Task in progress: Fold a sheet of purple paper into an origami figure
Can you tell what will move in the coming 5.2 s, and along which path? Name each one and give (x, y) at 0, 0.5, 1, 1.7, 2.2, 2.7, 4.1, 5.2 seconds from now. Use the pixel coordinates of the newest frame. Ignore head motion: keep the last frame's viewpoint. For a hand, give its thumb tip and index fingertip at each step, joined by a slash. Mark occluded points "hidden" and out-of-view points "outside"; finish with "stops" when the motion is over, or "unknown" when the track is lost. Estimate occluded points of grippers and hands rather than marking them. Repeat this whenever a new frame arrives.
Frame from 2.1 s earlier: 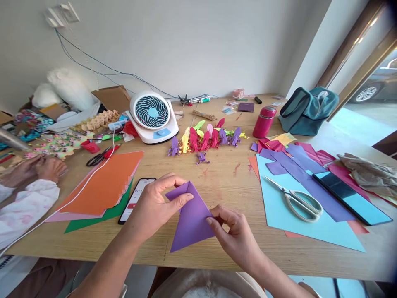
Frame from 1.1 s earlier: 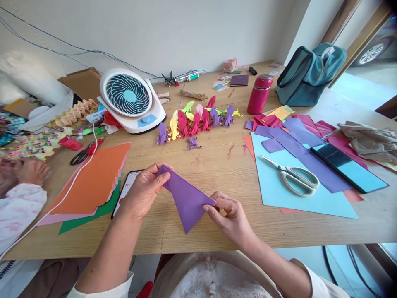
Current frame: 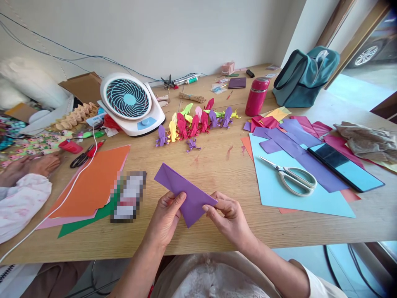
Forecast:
folded purple paper: (188, 195) (187, 197) (188, 199) (176, 194) (171, 206) (185, 226) (185, 210) (186, 211)
left hand: (187, 192)/(190, 190) (182, 191)/(183, 204) unknown
right hand: (203, 206)/(204, 219) (204, 207)/(209, 226) (202, 209)/(212, 227) (191, 244)/(187, 233) (195, 236)/(188, 230) (208, 197)/(209, 195) (205, 200)/(209, 214) (202, 208)/(208, 221)

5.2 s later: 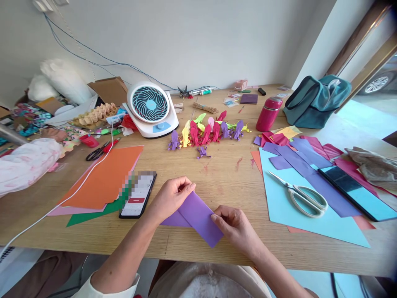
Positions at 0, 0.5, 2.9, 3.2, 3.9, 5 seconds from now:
folded purple paper: (196, 215) (198, 208) (193, 171) (193, 171) (195, 173) (194, 175)
white-handled scissors: (297, 193) (297, 193) (228, 228) (228, 225) (228, 217) (223, 217)
left hand: (196, 184)/(188, 195) (185, 173)/(189, 181) (197, 177)/(194, 179) (197, 178)/(194, 179) (201, 182)/(197, 183) (199, 180)/(201, 176)
right hand: (212, 215)/(216, 228) (214, 211)/(218, 225) (235, 232)/(225, 248) unknown

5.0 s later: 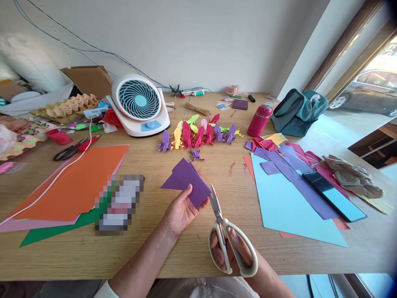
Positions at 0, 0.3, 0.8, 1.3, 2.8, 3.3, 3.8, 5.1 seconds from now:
folded purple paper: (188, 180) (185, 181) (180, 175) (179, 175) (181, 176) (183, 178) (185, 178) (189, 181)
left hand: (193, 185)/(195, 182) (197, 187)/(194, 187) (194, 184)/(193, 182) (192, 183)/(192, 182) (193, 186)/(195, 183) (195, 188)/(197, 185) (197, 189)/(199, 186) (201, 195)/(204, 189)
right hand: (230, 228)/(213, 247) (227, 228)/(210, 246) (223, 236)/(210, 253) (220, 236)/(210, 257) (220, 237)/(213, 258) (220, 234)/(213, 257) (220, 234)/(213, 257) (219, 233)/(210, 254)

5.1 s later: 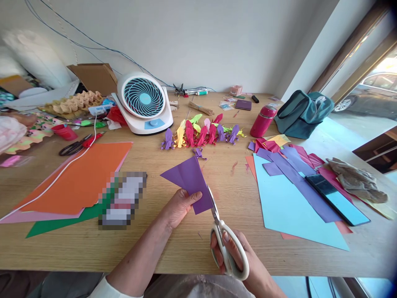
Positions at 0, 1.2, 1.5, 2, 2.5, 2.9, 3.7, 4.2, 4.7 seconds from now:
folded purple paper: (192, 180) (193, 181) (194, 182) (195, 183) (195, 183) (196, 183) (196, 187) stops
left hand: (203, 193)/(206, 188) (205, 195)/(207, 190) (205, 195)/(206, 190) (206, 197)/(208, 193) (207, 198)/(208, 194) (207, 199)/(207, 194) (195, 185)/(195, 183) (192, 183)/(194, 179) (193, 184)/(195, 179)
right hand: (221, 231)/(211, 252) (219, 228)/(206, 246) (219, 225)/(207, 244) (219, 224)/(206, 242) (218, 223)/(205, 241) (218, 225)/(208, 244) (217, 230)/(206, 246) (218, 234)/(205, 252) (217, 232)/(203, 249)

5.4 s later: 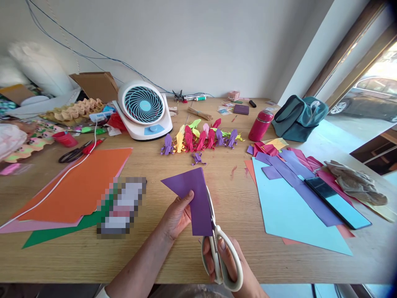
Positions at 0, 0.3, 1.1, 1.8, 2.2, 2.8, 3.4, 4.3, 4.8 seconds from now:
folded purple paper: (197, 195) (197, 194) (198, 197) (198, 197) (198, 197) (198, 198) (199, 199) (198, 203) (184, 187)
white-handled scissors: (216, 238) (216, 237) (217, 234) (216, 232) (217, 230) (217, 229) (216, 232) (215, 238) (220, 211)
left hand: (194, 191)/(196, 187) (194, 191)/(197, 188) (196, 193)/(199, 189) (196, 194)/(198, 189) (197, 194)/(200, 190) (197, 194)/(199, 190) (197, 193)/(199, 191) (195, 191)/(195, 186) (179, 182)/(174, 181)
right hand: (218, 237)/(204, 256) (218, 239)/(204, 256) (217, 235)/(204, 251) (218, 232)/(203, 248) (219, 233)/(203, 249) (222, 228)/(202, 249) (217, 234)/(204, 253) (216, 241)/(201, 268) unknown

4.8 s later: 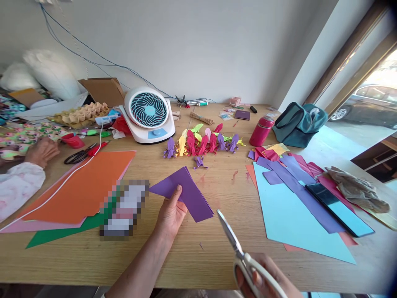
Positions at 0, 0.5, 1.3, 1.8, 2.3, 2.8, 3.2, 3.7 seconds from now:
folded purple paper: (186, 190) (189, 201) (201, 214) (183, 198) (187, 196) (192, 193) (190, 198) (190, 197)
white-handled scissors: (222, 214) (226, 191) (211, 206) (221, 222) (209, 252) (217, 236) (220, 238) (227, 240)
left hand: (182, 185)/(177, 184) (197, 201)/(196, 194) (206, 203)/(206, 203) (188, 187)/(187, 188) unknown

